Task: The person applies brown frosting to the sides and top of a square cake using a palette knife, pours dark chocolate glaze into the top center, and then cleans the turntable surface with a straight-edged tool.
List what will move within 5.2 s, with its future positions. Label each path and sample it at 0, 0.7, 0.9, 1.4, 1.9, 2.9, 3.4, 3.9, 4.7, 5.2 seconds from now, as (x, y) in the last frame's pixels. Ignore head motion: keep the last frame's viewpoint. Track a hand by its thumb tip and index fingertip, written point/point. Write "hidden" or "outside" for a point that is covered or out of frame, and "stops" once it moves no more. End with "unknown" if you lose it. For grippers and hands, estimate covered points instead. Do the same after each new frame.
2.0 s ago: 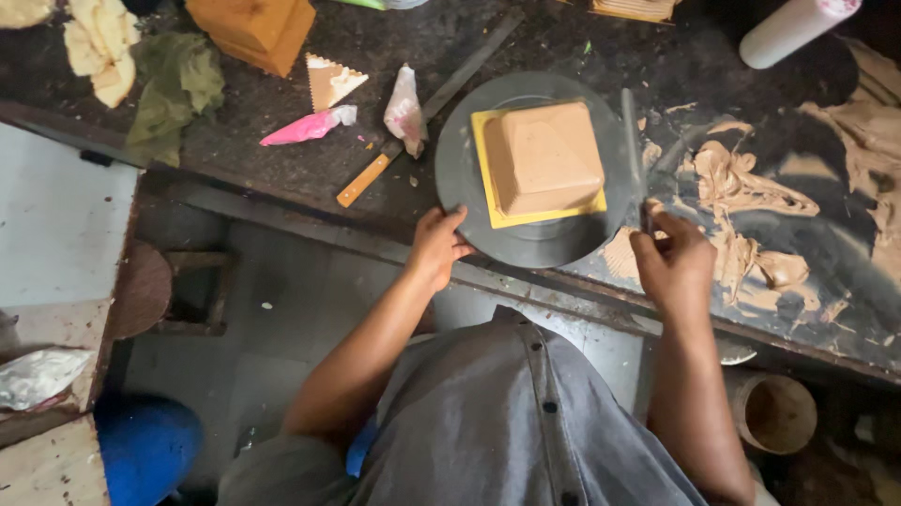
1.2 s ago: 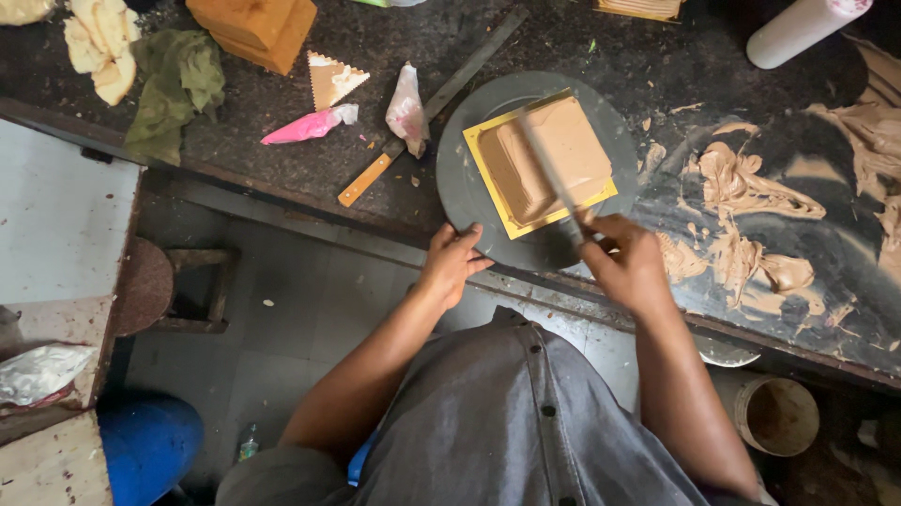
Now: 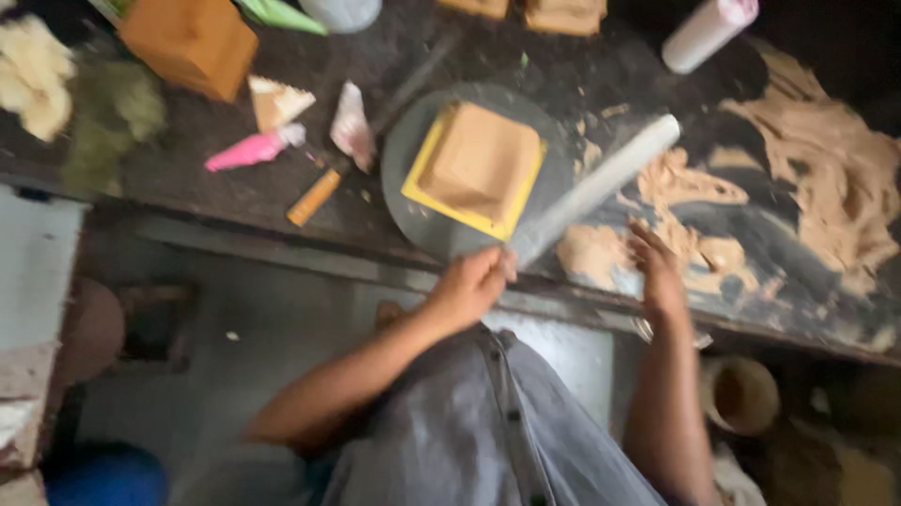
square frosted cake on gold board: (479, 166) (474, 163) (480, 181) (479, 188) (483, 170) stops
steel palette knife: (591, 193) (574, 148) (559, 170) (527, 180) (473, 216) (627, 226) (563, 225) (519, 238) hidden hidden
olive green cloth: (110, 118) (110, 118) (110, 118) (110, 118) (110, 118) (110, 118) (110, 118) (110, 118) (76, 113) (72, 123)
left hand: (513, 271)/(512, 279) (419, 225)/(417, 236) (422, 237)/(426, 240) (442, 250)/(439, 251) (484, 320)/(488, 311) (561, 284)/(552, 284) (532, 275)/(534, 281) (423, 290)/(406, 275) (127, 145)/(102, 135) (136, 150)/(129, 135)
right hand: (641, 244)/(633, 223) (581, 219)/(592, 221) (575, 228)/(585, 230) (548, 236)/(553, 226) (514, 270)/(501, 255) (632, 255)/(624, 238) (708, 280)/(740, 271) (642, 264)/(654, 206) (180, 164)/(167, 116) (132, 151)/(110, 130)

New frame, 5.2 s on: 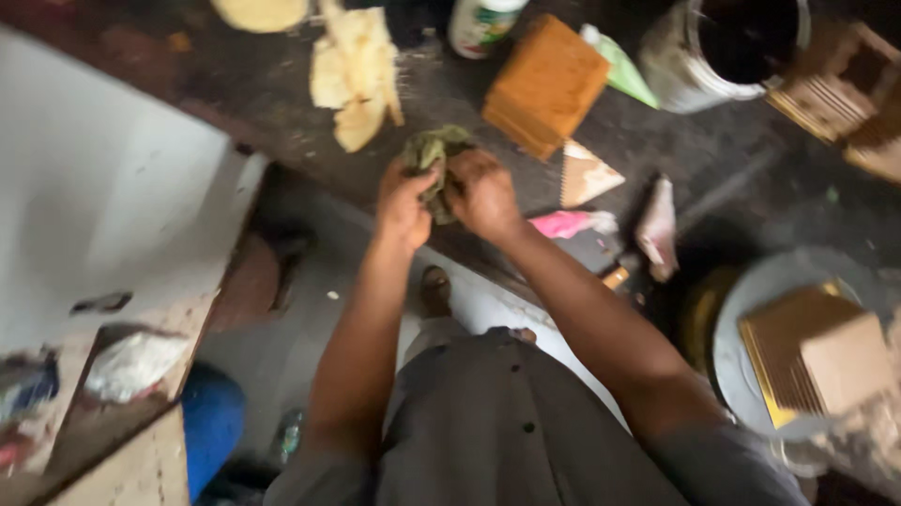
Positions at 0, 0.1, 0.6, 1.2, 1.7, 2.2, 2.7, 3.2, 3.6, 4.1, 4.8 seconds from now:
olive green cloth: (436, 166) (430, 167) (459, 211) stops
piping bag of brown frosting: (657, 228) (657, 228) (684, 268) (770, 489) outside outside outside outside outside outside outside
left hand: (434, 173)/(428, 149) (417, 160)/(393, 132) (627, 302)/(644, 232) outside/(767, 480) outside outside (819, 487)/(820, 444) outside outside outside outside
right hand: (449, 189)/(446, 166) (459, 230)/(465, 188) (695, 306)/(700, 292) (883, 495)/(851, 475) outside outside outside outside outside outside outside

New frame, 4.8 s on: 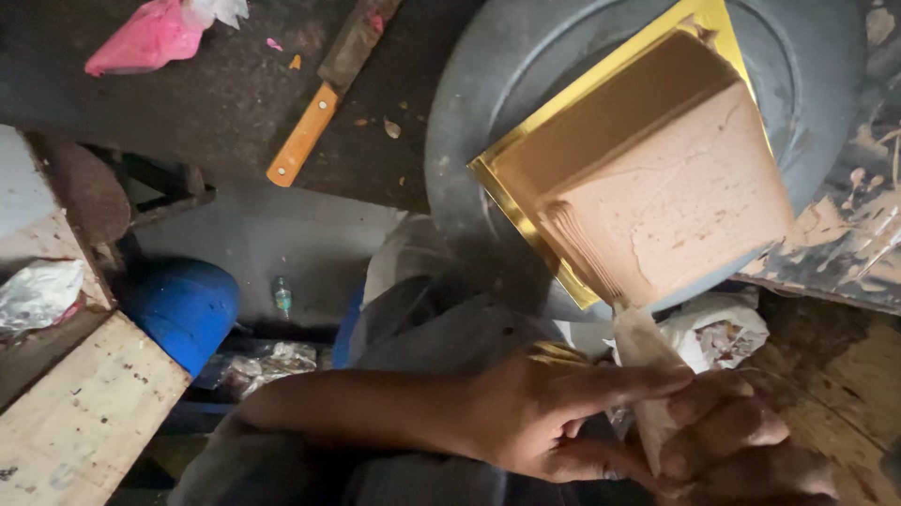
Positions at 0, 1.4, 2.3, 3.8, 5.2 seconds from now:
square frosted cake on gold board: (645, 176) (645, 176) (645, 176) (658, 157) (633, 149)
round gray turntable: (641, 141) (641, 141) (641, 141) (643, 129) (628, 93)
piping bag of brown frosting: (653, 382) (649, 351) (644, 344) (625, 349) (655, 344)
left hand: (624, 481)/(654, 377) (538, 387)/(530, 296) (610, 440)/(634, 342) (458, 179)/(427, 120) (644, 445)/(666, 346)
right hand: outside (716, 505)/(708, 477) (734, 483)/(724, 469) (729, 450)/(712, 436) (736, 352)/(762, 355)

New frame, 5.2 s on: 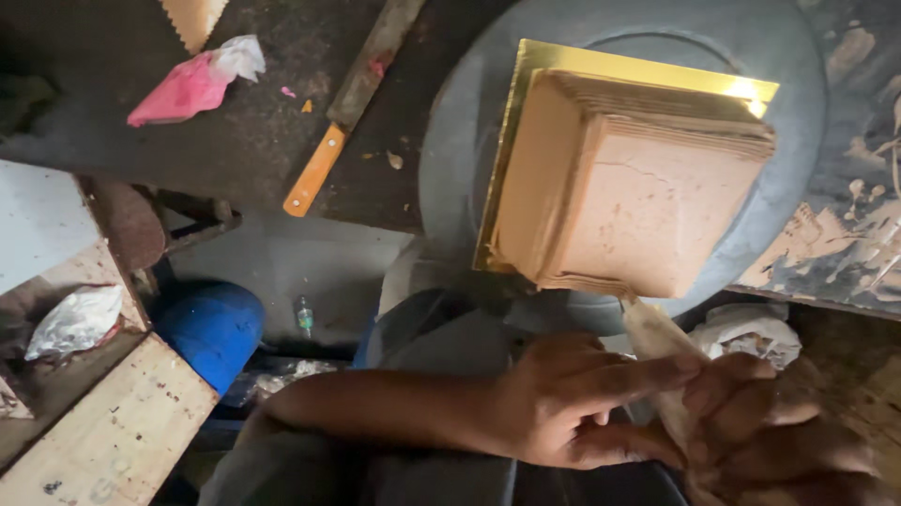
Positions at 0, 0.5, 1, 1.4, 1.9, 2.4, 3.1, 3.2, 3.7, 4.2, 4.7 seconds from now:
square frosted cake on gold board: (633, 183) (633, 183) (612, 163) (651, 186) (606, 197) stops
round gray turntable: (622, 155) (622, 155) (606, 156) (623, 166) (583, 177) stops
piping bag of brown frosting: (670, 365) (730, 375) (718, 367) (678, 372) (632, 368) (655, 362) (711, 419) (691, 430) outside (627, 434) (532, 342)
left hand: (664, 467)/(677, 370) (645, 439)/(685, 363) (440, 129)/(413, 54) (457, 195)/(428, 125) (611, 453)/(620, 358) (639, 445)/(646, 354) (672, 499)/(715, 417) outside/(709, 430) outside/(670, 481) outside/(614, 416) (475, 456)/(501, 340)
right hand: (753, 371)/(780, 374) outside/(756, 456) outside/(798, 470) outside (656, 499)/(692, 480) (684, 492)/(724, 475) outside outside outside outside (511, 441)/(531, 441)

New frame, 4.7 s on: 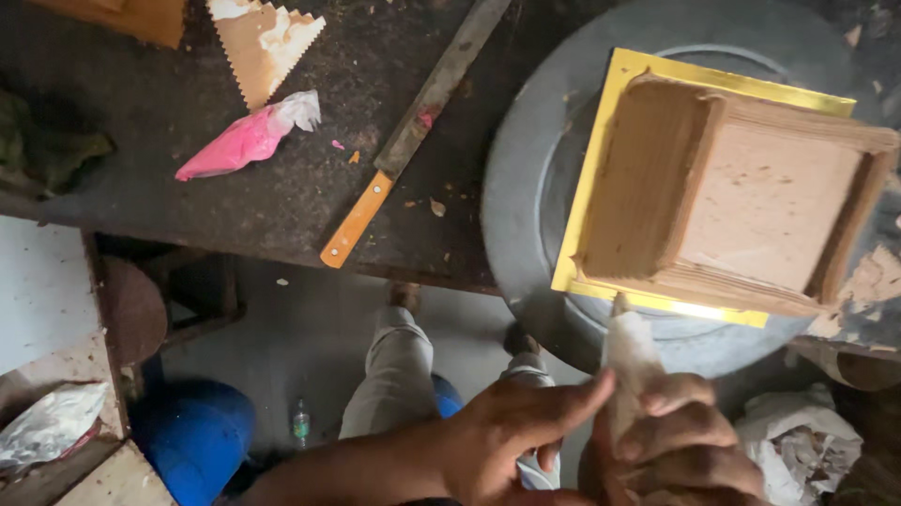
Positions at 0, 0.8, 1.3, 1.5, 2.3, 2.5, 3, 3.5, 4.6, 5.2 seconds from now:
square frosted cake on gold board: (732, 197) (732, 197) (732, 197) (672, 184) (727, 188) stops
round gray turntable: (679, 187) (679, 187) (679, 187) (637, 182) (696, 174) stops
piping bag of brown frosting: (633, 368) (692, 365) (748, 391) (726, 403) (606, 357) (593, 347) (642, 368) (767, 391) (667, 347) (695, 354)
left hand: outside/(603, 366) (611, 463)/(663, 392) (626, 461)/(638, 391) (548, 371)/(531, 417) (518, 436)/(536, 325) (526, 472)/(550, 368) (569, 494)/(607, 389) outside/(713, 411) (591, 407)/(600, 325) (618, 435)/(655, 375)
right hand: (632, 485)/(648, 486) (694, 455)/(711, 467) (754, 489)/(741, 488) (772, 504)/(746, 501) (568, 431)/(613, 467) (583, 448)/(591, 456) (618, 477)/(637, 487) (717, 478)/(749, 494) (657, 450)/(685, 462) (647, 440)/(686, 454)

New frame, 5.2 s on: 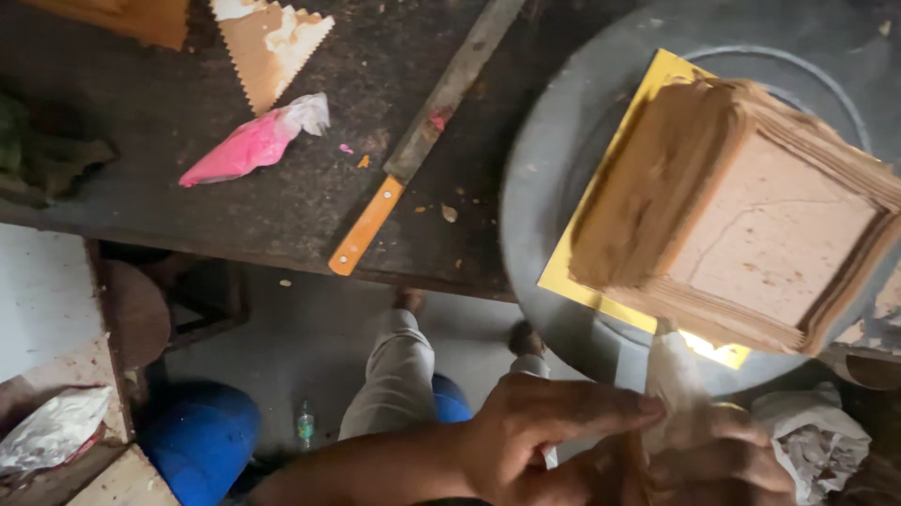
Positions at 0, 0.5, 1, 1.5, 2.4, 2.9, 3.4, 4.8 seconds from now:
square frosted cake on gold board: (732, 214) (732, 214) (681, 194) (726, 202) stops
round gray turntable: (707, 197) (707, 197) (673, 187) (689, 201) stops
piping bag of brown frosting: (676, 387) (726, 410) (708, 410) (640, 371) (680, 392) (774, 430) outside outside
left hand: (595, 474)/(631, 413) (642, 481)/(684, 444) (485, 316)/(481, 317) (542, 417)/(518, 325) outside/(643, 419) outside/(718, 454) outside/(596, 450) (482, 388)/(476, 309)
right hand: (627, 477)/(668, 492) (693, 496)/outside outside outside/(672, 494) (727, 446)/(753, 449) outside outside outside

